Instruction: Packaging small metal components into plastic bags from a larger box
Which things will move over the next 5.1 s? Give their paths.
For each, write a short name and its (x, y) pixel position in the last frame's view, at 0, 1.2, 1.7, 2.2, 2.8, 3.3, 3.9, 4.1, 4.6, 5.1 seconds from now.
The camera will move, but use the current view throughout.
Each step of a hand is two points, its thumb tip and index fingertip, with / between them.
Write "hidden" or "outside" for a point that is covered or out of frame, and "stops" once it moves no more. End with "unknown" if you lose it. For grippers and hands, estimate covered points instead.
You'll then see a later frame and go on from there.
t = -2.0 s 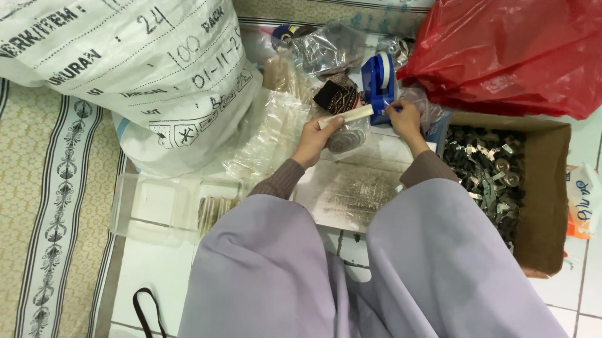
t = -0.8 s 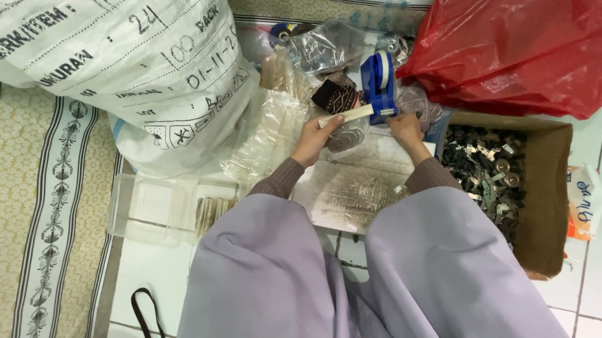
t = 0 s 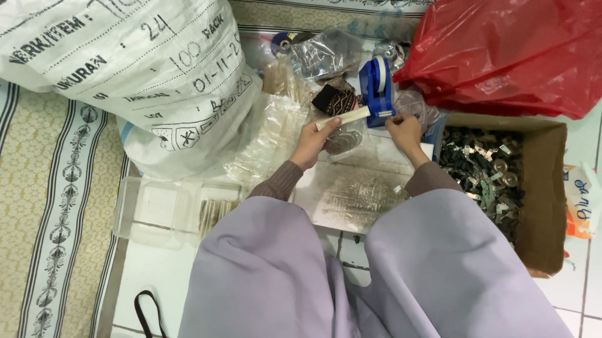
slim plastic-wrapped packet: (343, 118) (360, 128) (365, 129) (351, 129) (273, 141) (223, 179) (196, 216) stops
left hand: (341, 119)/(342, 119) (356, 134)/(359, 131) (357, 128)/(362, 126) (354, 133)/(352, 124) (277, 147)/(270, 141) (227, 190)/(222, 184) (181, 215)/(185, 213) (190, 214)/(194, 213) (212, 217)/(200, 208) (218, 225)/(197, 211)
right hand: (386, 121)/(389, 120) (359, 138)/(367, 130) (355, 137)/(375, 110) (370, 118)/(363, 121) (292, 146)/(284, 134) (229, 175)/(224, 170) (222, 213)/(215, 202) (227, 221)/(216, 209) (232, 220)/(221, 205) (235, 221)/(222, 200)

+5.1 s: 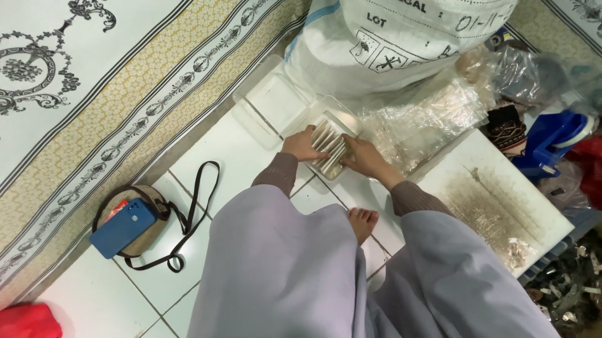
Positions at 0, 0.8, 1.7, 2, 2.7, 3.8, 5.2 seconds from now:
dark brown patterned cloth: (505, 128) (505, 128) (505, 128) (501, 127) (489, 128) (564, 228) (567, 263)
left hand: (335, 156)/(314, 130) (337, 143)/(319, 126) (469, 135)/(475, 114) (494, 151)/(496, 141) (479, 152)/(471, 156) (556, 203)/(575, 203) (599, 237)/(601, 233)
right hand: (341, 162)/(342, 135) (354, 152)/(343, 131) (490, 139)/(505, 123) (497, 154)/(499, 152) (491, 152)/(486, 151) (599, 222)/outside outside/(582, 260)

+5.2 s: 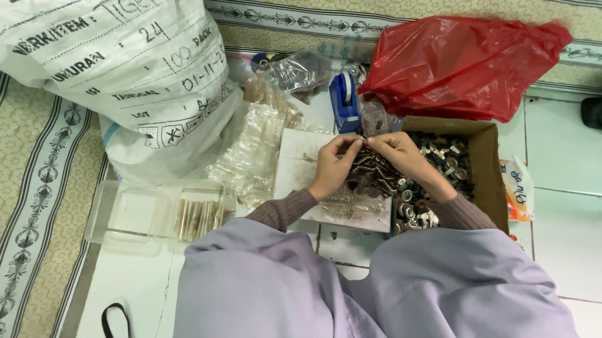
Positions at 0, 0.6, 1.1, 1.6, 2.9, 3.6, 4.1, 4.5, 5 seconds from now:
dark brown patterned cloth: (371, 169) (357, 163) (349, 155) (359, 168) (367, 165) (358, 169) (366, 171) (364, 150) (364, 154)
left hand: (361, 141)/(363, 137) (347, 131)/(353, 133) (354, 128)/(356, 135) (361, 134)/(362, 138) (360, 150)/(351, 146) (351, 147)/(362, 137) (362, 146)/(350, 148) (354, 144)/(348, 150) (351, 136)/(354, 138)
right hand: (371, 140)/(374, 161) (371, 146)/(359, 136) (445, 101)/(383, 112) (370, 139)/(369, 130) (372, 151)/(369, 151) (369, 148)/(378, 159) (371, 136)/(386, 160) (376, 133)/(369, 142) (388, 125)/(384, 133)

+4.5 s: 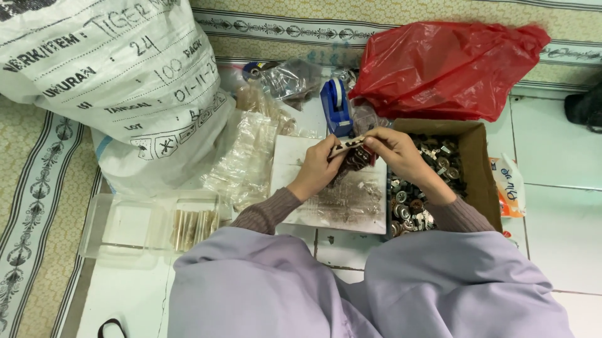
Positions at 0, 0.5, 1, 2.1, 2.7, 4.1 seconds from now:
dark brown patterned cloth: (356, 154) (356, 158) (352, 173) (343, 167) (327, 177) (323, 188)
left hand: (346, 148)/(340, 155) (342, 141)/(345, 143) (339, 141)/(338, 160) (342, 153)/(342, 145) (324, 133)/(332, 146) (334, 138)/(332, 170)
right hand: (366, 138)/(360, 146) (378, 129)/(374, 137) (373, 127)/(375, 147) (370, 135)/(361, 138) (428, 103)/(392, 96) (383, 138)/(341, 131)

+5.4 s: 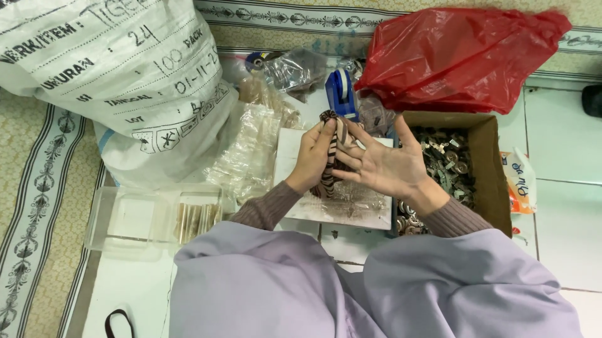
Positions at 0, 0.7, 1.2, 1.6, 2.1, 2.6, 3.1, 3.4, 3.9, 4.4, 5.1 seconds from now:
dark brown patterned cloth: (330, 155) (331, 153) (344, 154) (353, 163) (340, 187) (359, 172) (349, 187) (354, 182) (345, 172) (321, 118) (311, 101)
left hand: (332, 115)/(340, 139) (305, 118)/(339, 126) (344, 120)/(363, 145) (349, 140)/(351, 145) (343, 130)/(345, 150) (357, 143)/(357, 140) (357, 156)/(353, 159) (349, 149)/(351, 163) (350, 178)/(345, 161) (319, 116)/(316, 116) (331, 119)/(299, 88)
right hand: (402, 120)/(344, 124) (421, 105)/(361, 109) (348, 153)/(353, 122) (357, 139)/(361, 146) (343, 152)/(336, 167) (362, 136)/(348, 148) (363, 131)/(350, 147) (359, 133)/(350, 145) (330, 160)/(343, 162) (320, 160)/(324, 129) (318, 124)/(327, 94)

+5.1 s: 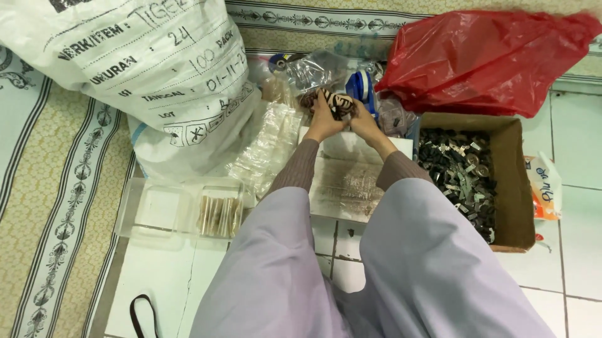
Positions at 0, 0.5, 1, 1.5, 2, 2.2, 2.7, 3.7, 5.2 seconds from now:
small round metal component: hidden hidden hidden hidden (442, 183) (440, 170) (387, 150) hidden (385, 154)
left hand: (352, 122)/(321, 91) (431, 160)/(431, 128) (438, 203)/(437, 185) (420, 195)/(423, 194) (443, 181)/(442, 178) (440, 168)/(440, 163) (384, 151)/(383, 147) (398, 165)/(404, 152) (433, 158)/(429, 154)
right hand: (338, 126)/(348, 97) (431, 147)/(432, 140) (453, 201)/(461, 197) (437, 214)/(444, 197) (444, 185)/(445, 183) (444, 171)/(443, 171) (390, 158)/(391, 154) (415, 158)/(418, 148) (433, 161)/(438, 158)

